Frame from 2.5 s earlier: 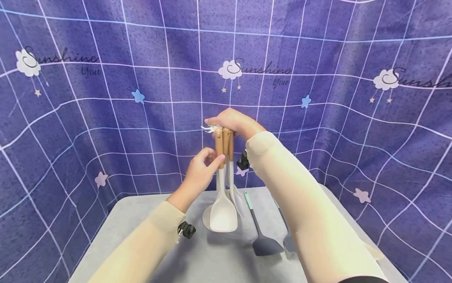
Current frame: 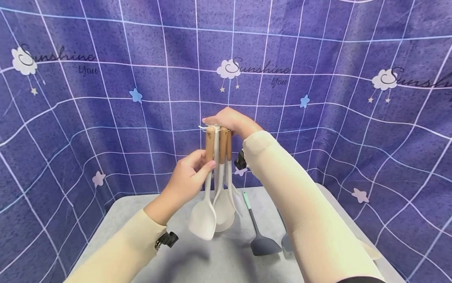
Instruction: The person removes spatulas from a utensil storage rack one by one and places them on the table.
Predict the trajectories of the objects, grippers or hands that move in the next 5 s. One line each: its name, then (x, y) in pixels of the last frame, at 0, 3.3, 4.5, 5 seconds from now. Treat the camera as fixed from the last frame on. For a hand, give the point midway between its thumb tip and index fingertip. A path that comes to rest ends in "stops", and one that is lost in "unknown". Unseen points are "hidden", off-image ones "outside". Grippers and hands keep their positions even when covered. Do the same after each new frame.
white spatula with wooden handle: (208, 191) (119, 236) hidden hidden
left hand: (209, 161) (118, 221) (195, 133) (205, 134)

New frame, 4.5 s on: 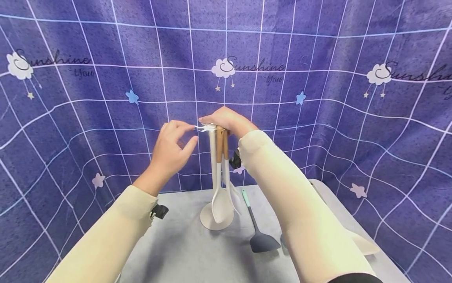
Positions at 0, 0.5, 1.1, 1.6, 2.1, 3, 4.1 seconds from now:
left hand: (190, 133) (201, 133) (205, 134) (204, 132) (199, 131) (196, 130) (193, 130)

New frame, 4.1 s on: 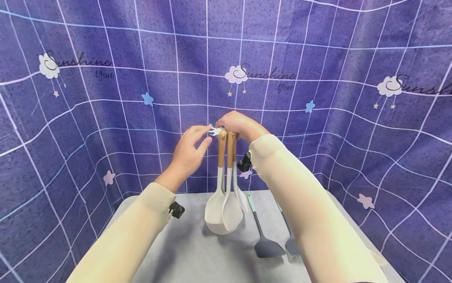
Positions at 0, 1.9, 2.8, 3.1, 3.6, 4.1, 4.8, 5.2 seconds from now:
white spatula with wooden handle: (220, 184) (220, 182) (192, 198) (175, 205) (161, 215) (155, 226) (156, 233) (157, 233)
left hand: (205, 132) (219, 162) (187, 175) (171, 175) (160, 187) (154, 201) (153, 212) (151, 214)

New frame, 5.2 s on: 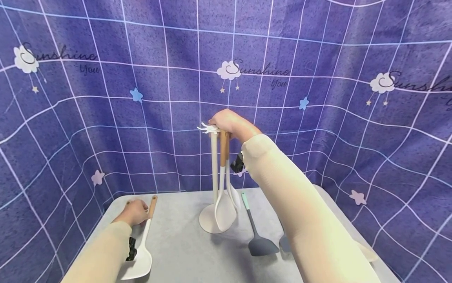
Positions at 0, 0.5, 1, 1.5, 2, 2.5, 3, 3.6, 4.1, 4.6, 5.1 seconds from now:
white spatula with wooden handle: (144, 238) (144, 239) (146, 250) stops
left hand: (142, 215) (143, 220) (145, 195) (176, 158) (202, 135) (207, 134) (207, 133) (206, 134) (204, 133) (202, 132) (201, 131)

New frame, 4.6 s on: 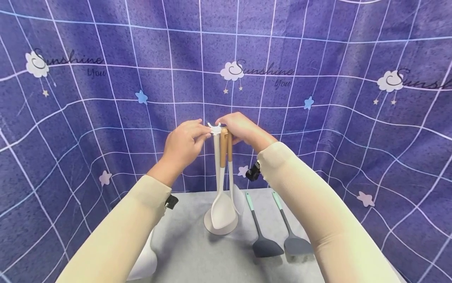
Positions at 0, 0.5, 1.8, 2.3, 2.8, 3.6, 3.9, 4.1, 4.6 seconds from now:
left hand: (205, 133) (204, 132) (205, 130) (204, 131) (198, 132) (215, 162) stops
right hand: (213, 122) (215, 125) (211, 120) (206, 123) (210, 128) (208, 130) stops

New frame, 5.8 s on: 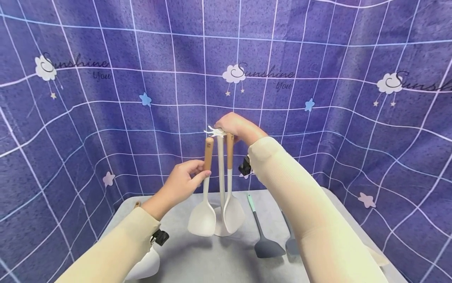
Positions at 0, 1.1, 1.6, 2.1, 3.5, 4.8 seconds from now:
white spatula with wooden handle: (206, 191) (179, 224) (176, 232) (176, 234) stops
left hand: (204, 170) (179, 197) (176, 206) (174, 217) (180, 180) (214, 137)

